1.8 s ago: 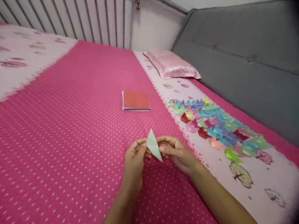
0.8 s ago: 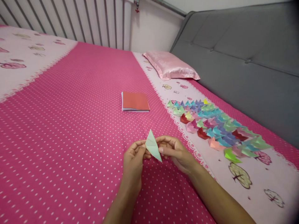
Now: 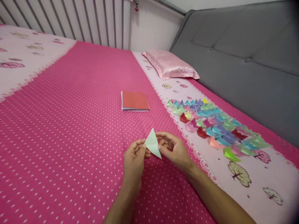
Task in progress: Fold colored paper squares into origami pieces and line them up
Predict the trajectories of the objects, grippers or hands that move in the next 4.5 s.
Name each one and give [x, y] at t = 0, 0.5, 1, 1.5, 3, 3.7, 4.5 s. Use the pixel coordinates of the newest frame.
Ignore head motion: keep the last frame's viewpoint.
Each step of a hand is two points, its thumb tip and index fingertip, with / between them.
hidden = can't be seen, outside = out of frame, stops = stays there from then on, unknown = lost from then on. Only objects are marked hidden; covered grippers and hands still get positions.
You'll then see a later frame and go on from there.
light green origami paper: [152, 144] [153, 144] [154, 142] [154, 145] [156, 149] [156, 149] [152, 154]
left hand: [148, 145]/[148, 142] [151, 145]/[150, 141] [152, 147]/[157, 137] [155, 143]/[156, 138] [155, 148]/[157, 138] [155, 148]/[152, 134] [154, 150]/[153, 141]
right hand: [157, 147]/[153, 135] [156, 148]/[153, 134] [159, 147]/[154, 134] [158, 152]/[151, 134] [159, 147]/[150, 136] [158, 146]/[150, 140] [152, 148]/[151, 148]

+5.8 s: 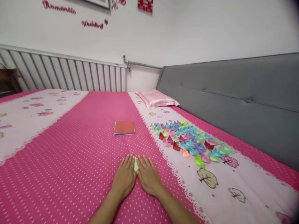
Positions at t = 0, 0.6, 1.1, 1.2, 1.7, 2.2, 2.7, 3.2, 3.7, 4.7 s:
light green origami paper: [136, 165] [135, 164] [150, 191] [157, 202] [178, 213] [181, 210] [180, 209] [179, 208] [181, 212] [181, 211]
left hand: [134, 170]/[135, 159] [133, 172]/[133, 163] [151, 201]/[152, 188] [157, 211]/[159, 199] outside/[177, 222] [178, 219]/[180, 213] [174, 208]/[172, 213] [173, 206]/[169, 212] [175, 206]/[174, 206] [172, 214]/[176, 206]
right hand: [138, 170]/[136, 159] [140, 173]/[134, 164] [158, 199]/[149, 189] [164, 205]/[154, 196] [188, 220]/[179, 210] [190, 215]/[184, 208] [185, 204]/[183, 206] [183, 202]/[181, 196] [182, 204]/[177, 200] [193, 213]/[178, 202]

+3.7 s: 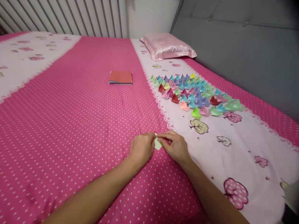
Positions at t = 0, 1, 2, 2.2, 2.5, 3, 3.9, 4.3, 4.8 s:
light green origami paper: [157, 143] [158, 143] [162, 138] [161, 138] [162, 141] [162, 142] [159, 138] [160, 140] [160, 135]
left hand: [153, 139]/[153, 140] [149, 143]/[155, 140] [162, 139]/[160, 139] [162, 139]/[160, 140] [160, 138]/[163, 137] [162, 139]/[160, 139] [163, 138]/[163, 136] [163, 138]/[165, 139] [161, 134]/[159, 134]
right hand: [160, 139]/[157, 136] [168, 145]/[157, 138] [165, 140]/[163, 136] [164, 139]/[162, 135] [166, 139]/[162, 135] [165, 139]/[163, 138] [164, 138]/[163, 136] [162, 139]/[162, 136] [163, 140]/[165, 132]

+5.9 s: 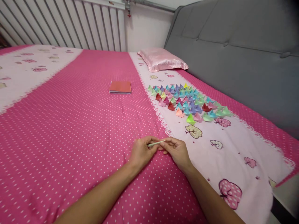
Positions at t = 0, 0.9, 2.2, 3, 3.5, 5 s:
light green origami paper: [156, 143] [159, 144] [159, 143] [164, 145] [158, 139] [164, 145]
left hand: [159, 145]/[160, 143] [161, 145]/[157, 153] [161, 139]/[161, 144] [171, 153]/[172, 144] [162, 144]/[164, 143] [167, 150]/[167, 155]
right hand: [161, 143]/[160, 142] [161, 143]/[160, 143] [162, 145]/[160, 135] [166, 144]/[161, 142] [164, 144]/[156, 136] [165, 140]/[166, 146]

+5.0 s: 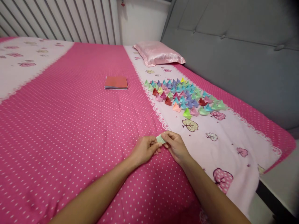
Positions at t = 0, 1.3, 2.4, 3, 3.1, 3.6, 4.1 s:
light green origami paper: [161, 139] [158, 134] [156, 140] stops
left hand: [164, 143]/[163, 148] [159, 136]/[156, 130] [155, 141]/[157, 141] stops
right hand: [162, 134]/[163, 140] [161, 135]/[160, 133] [160, 140]/[159, 141] stops

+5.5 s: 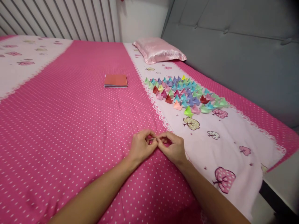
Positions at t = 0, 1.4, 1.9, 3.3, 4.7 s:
left hand: [153, 140]/[155, 139] [153, 137]/[153, 136] [149, 135]/[148, 135] [149, 136]/[150, 136] [154, 138]/[157, 137]
right hand: [160, 139]/[158, 140] [162, 136]/[162, 136] [164, 135]/[165, 135] [164, 138]/[163, 139] [160, 138]/[158, 138]

